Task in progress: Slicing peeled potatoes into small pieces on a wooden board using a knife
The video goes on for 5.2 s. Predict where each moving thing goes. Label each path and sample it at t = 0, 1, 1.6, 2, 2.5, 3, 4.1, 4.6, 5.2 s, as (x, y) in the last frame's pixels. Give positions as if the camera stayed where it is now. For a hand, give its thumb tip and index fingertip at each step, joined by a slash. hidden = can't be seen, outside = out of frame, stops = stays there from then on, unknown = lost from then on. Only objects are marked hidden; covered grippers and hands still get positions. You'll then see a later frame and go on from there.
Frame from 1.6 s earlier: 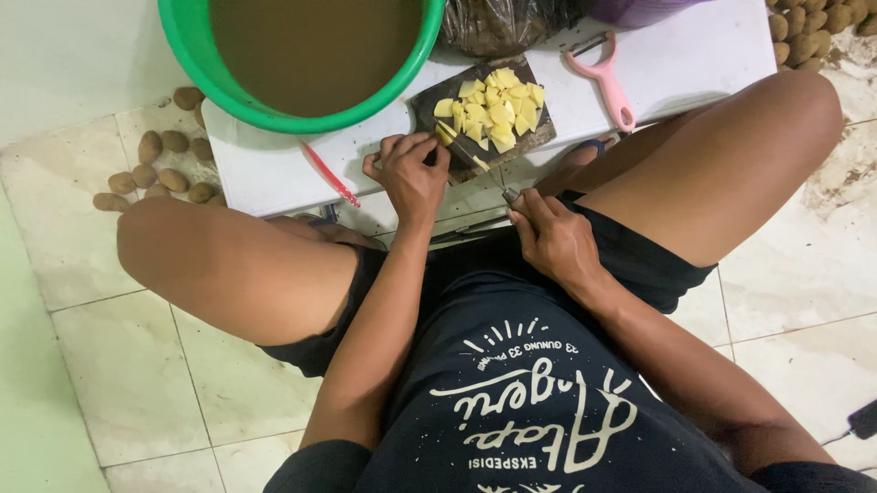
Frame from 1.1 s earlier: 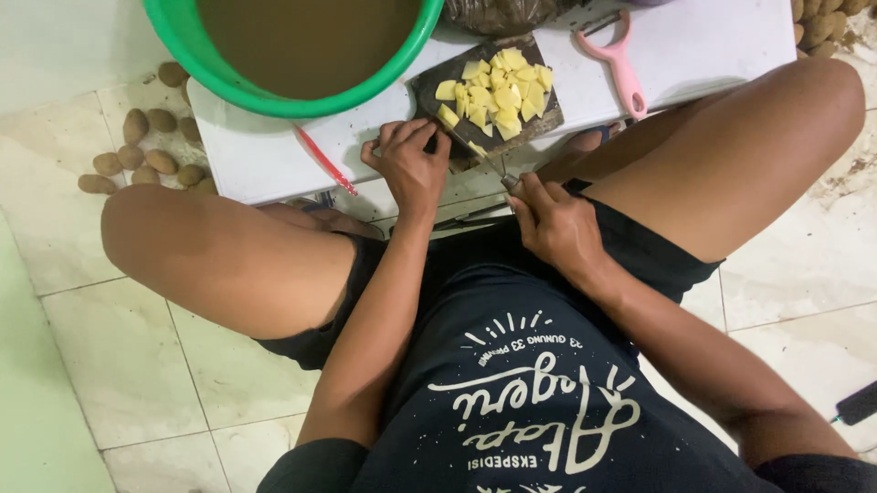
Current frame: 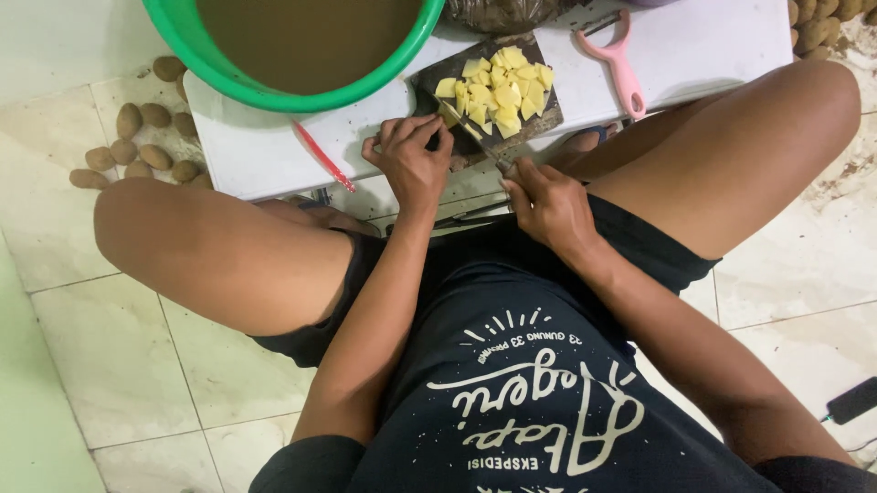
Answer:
kitchen knife: (485, 148) (491, 160) (494, 159) (495, 167) (487, 157) (499, 166) (482, 156) (504, 163) (496, 156)
left hand: (441, 121)/(442, 119) (437, 125)/(437, 122) (438, 119)/(441, 116) (438, 123)/(438, 120) (438, 122)/(439, 119) (440, 124)/(441, 119) (439, 123)/(440, 119) (432, 126)/(435, 118) (414, 123)/(418, 107)
right hand: (506, 182)/(510, 161) (513, 203)/(523, 178) (515, 201)/(529, 175) (519, 211)/(532, 183) (509, 201)/(520, 176) (517, 213)/(532, 191) (504, 196)/(513, 176) (539, 220)/(548, 203) (529, 213)/(537, 186)

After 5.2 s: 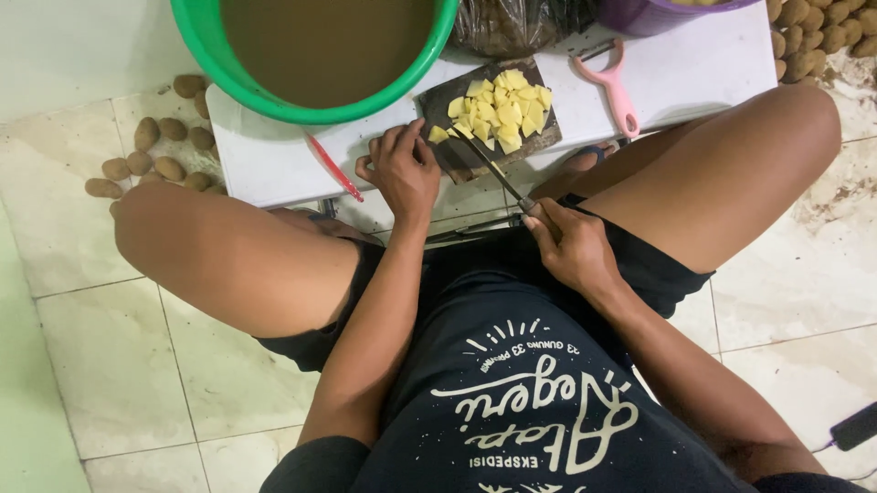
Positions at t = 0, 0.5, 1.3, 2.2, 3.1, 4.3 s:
left hand: (419, 138)/(423, 123) (433, 140)/(434, 123) (434, 146)/(435, 142) stops
right hand: (527, 224)/(535, 199) (523, 215)/(534, 192) (511, 217)/(519, 190) (508, 201)/(517, 175) (511, 217)/(520, 191) (511, 224)/(521, 200)

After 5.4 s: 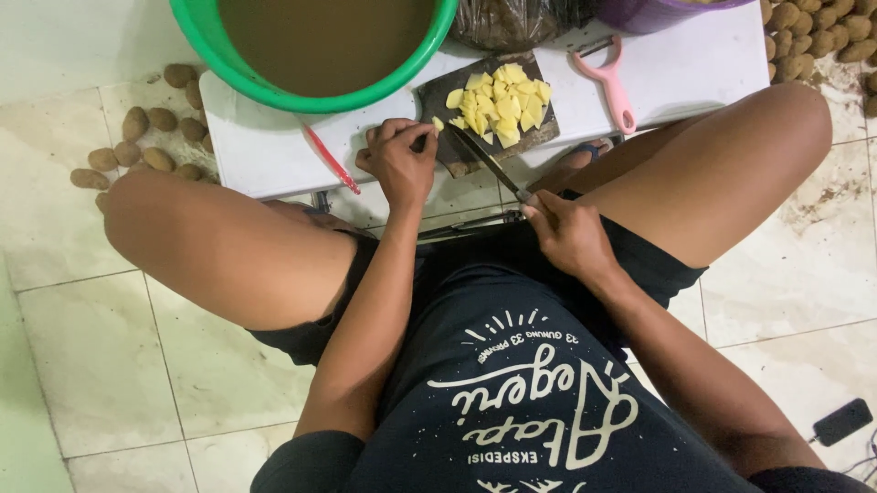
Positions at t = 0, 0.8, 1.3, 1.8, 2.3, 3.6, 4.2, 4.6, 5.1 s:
kitchen knife: (493, 166) (495, 159) (491, 159) (496, 164) (486, 169) (485, 173) (502, 181) (506, 165) (527, 149)
left hand: (431, 133)/(432, 130) (426, 132)/(423, 116) (416, 127)/(421, 117) (434, 137)/(433, 132) (429, 137)/(428, 131) (427, 134)/(428, 132) (434, 134)/(438, 132) (437, 120)/(441, 110) (519, 160)/(524, 136)
right hand: (523, 216)/(529, 205) (526, 208)/(534, 189) (524, 204)/(535, 184) (522, 206)/(533, 183) (513, 210)/(522, 184) (510, 217)/(518, 191) (526, 230)/(540, 207) (527, 214)/(535, 191) (563, 193)/(566, 166)

